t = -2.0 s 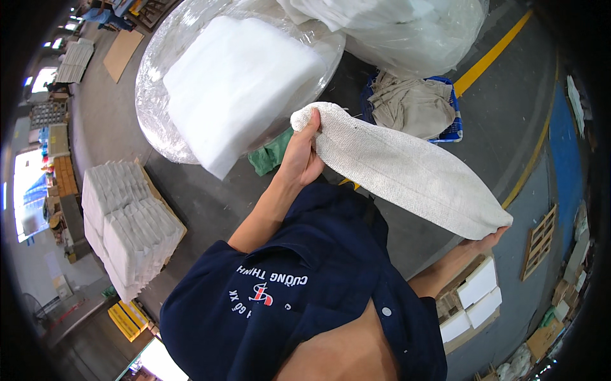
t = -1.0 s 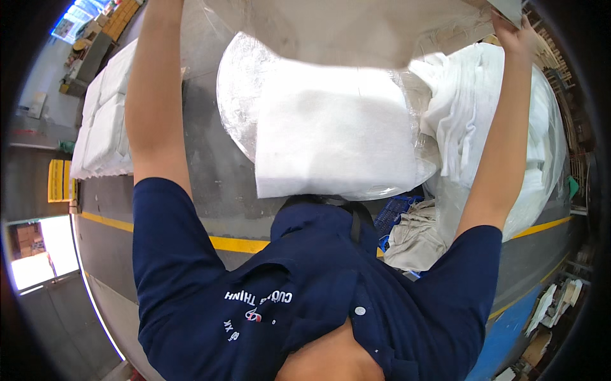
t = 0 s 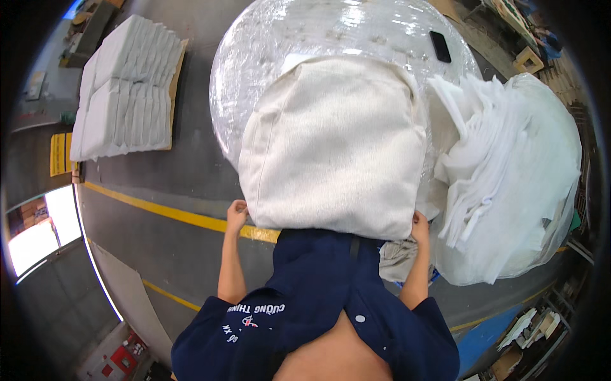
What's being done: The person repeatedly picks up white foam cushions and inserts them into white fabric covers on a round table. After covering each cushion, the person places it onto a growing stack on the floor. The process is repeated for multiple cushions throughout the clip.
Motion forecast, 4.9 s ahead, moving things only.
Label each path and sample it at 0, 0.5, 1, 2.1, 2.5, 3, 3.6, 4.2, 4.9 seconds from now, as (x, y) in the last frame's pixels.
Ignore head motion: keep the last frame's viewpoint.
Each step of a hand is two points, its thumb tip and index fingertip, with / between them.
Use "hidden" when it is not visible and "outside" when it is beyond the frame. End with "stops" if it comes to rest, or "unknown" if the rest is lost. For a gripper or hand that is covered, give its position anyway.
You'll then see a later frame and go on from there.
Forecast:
off-white fabric cushion cover: (332, 150) (341, 139) (337, 134) (335, 130) (333, 126) (333, 125) (325, 127) (323, 125) (329, 132)
left hand: (246, 201)/(248, 202) (287, 69)/(280, 70) (280, 62)/(277, 65) (288, 63)/(288, 58) (291, 69)/(288, 64) (288, 67)/(285, 61) (284, 62)/(286, 64) (286, 59)/(285, 59) (281, 53)/(281, 55)
right hand: (408, 214)/(408, 210) (420, 97)/(419, 102) (407, 80)/(409, 83) (398, 73)/(400, 72) (404, 76)/(405, 76) (403, 78)/(404, 75) (301, 59)/(299, 56) (290, 66)/(296, 62) (292, 63)/(306, 65)

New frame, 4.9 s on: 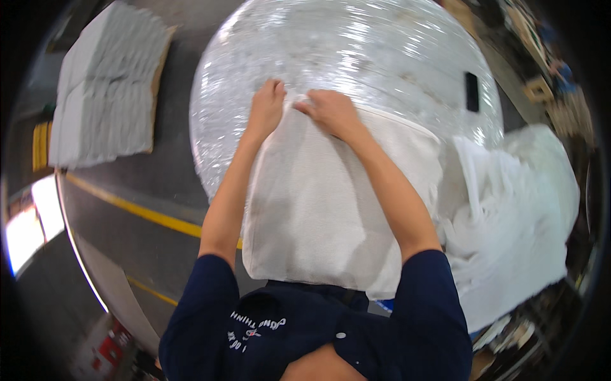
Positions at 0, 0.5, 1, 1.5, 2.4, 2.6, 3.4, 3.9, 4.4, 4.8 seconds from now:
off-white fabric cushion cover: (336, 198) (342, 200) (340, 197) (342, 203) (338, 209) (342, 218) (331, 222) (336, 221) (341, 228) (338, 223)
left hand: (284, 84)/(283, 82) (307, 99)/(308, 90) (268, 122)/(265, 132) (259, 127)/(253, 132) (239, 245)/(252, 238) (240, 252)/(247, 247) (236, 256)/(237, 260) (256, 254)/(247, 248) (255, 243)/(248, 237) (246, 225)/(243, 225)
right hand: (298, 102)/(314, 102) (415, 162)/(428, 160) (424, 165)/(419, 172) (431, 172)/(431, 179) (406, 261)/(396, 255) (407, 265)/(402, 257) (405, 271)/(406, 264) (403, 265)/(403, 262) (412, 256)/(409, 251) (404, 252)/(409, 246)

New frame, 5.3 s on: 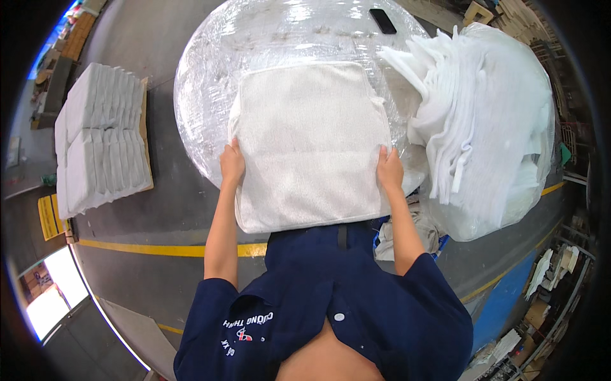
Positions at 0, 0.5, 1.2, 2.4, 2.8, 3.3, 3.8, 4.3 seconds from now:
left hand: (241, 138)/(228, 141) (243, 103)/(238, 113) (240, 152)/(240, 161) (229, 206)/(244, 196) (242, 203)/(234, 200) (233, 197)/(244, 189) (226, 194)/(235, 191) (233, 191)/(236, 191)
right hand: (384, 147)/(392, 148) (369, 99)/(378, 102) (381, 142)/(387, 147) (386, 185)/(393, 184) (357, 195)/(376, 178) (250, 205)/(239, 186) (361, 185)/(380, 169) (384, 194)/(391, 197)

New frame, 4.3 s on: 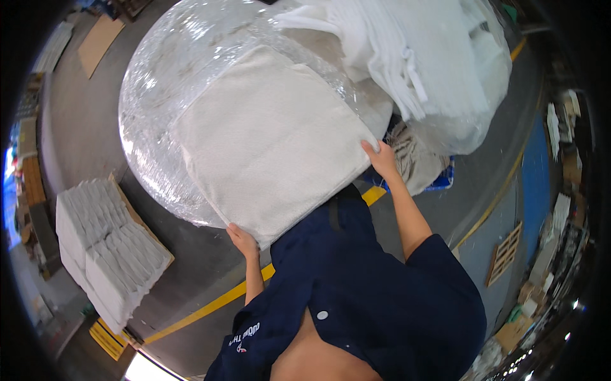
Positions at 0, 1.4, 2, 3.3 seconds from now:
off-white fabric cushion cover: (272, 143) (187, 291) (152, 344) (104, 313)
left hand: (229, 222)/(234, 221) (215, 331)/(214, 319) (191, 371)/(191, 366) (101, 323)/(105, 320)
right hand: (361, 142)/(370, 140) (168, 226)/(170, 226) (123, 317)/(125, 316) (98, 302)/(105, 299)

